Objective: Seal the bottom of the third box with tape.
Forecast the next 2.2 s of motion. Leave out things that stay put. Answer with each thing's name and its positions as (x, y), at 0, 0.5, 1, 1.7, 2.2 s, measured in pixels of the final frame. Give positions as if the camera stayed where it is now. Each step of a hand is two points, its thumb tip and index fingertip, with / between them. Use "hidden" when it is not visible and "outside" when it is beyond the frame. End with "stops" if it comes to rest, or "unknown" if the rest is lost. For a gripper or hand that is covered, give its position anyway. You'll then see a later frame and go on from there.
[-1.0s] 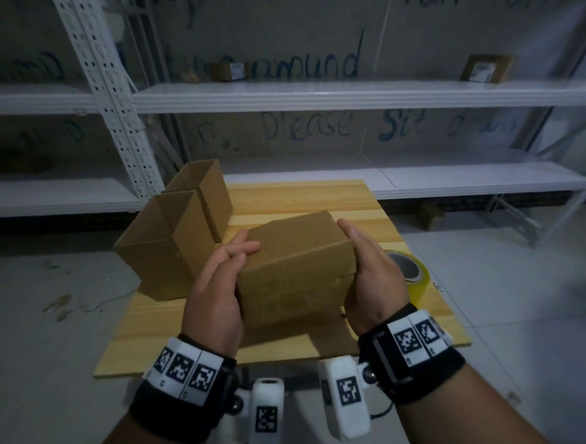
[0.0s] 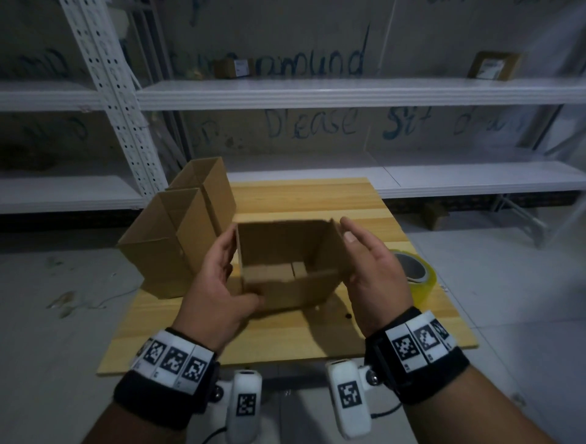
open brown cardboard box: (291, 265) (283, 268) (259, 264) (242, 256) (237, 254)
left hand: (268, 300)/(235, 226) (271, 279)/(236, 227) (271, 283)/(209, 249) (267, 286)/(201, 263) (259, 284)/(192, 260)
right hand: (348, 232)/(345, 216) (338, 236)/(330, 223) (335, 251)/(338, 237) (290, 267)/(288, 249) (299, 269)/(293, 250)

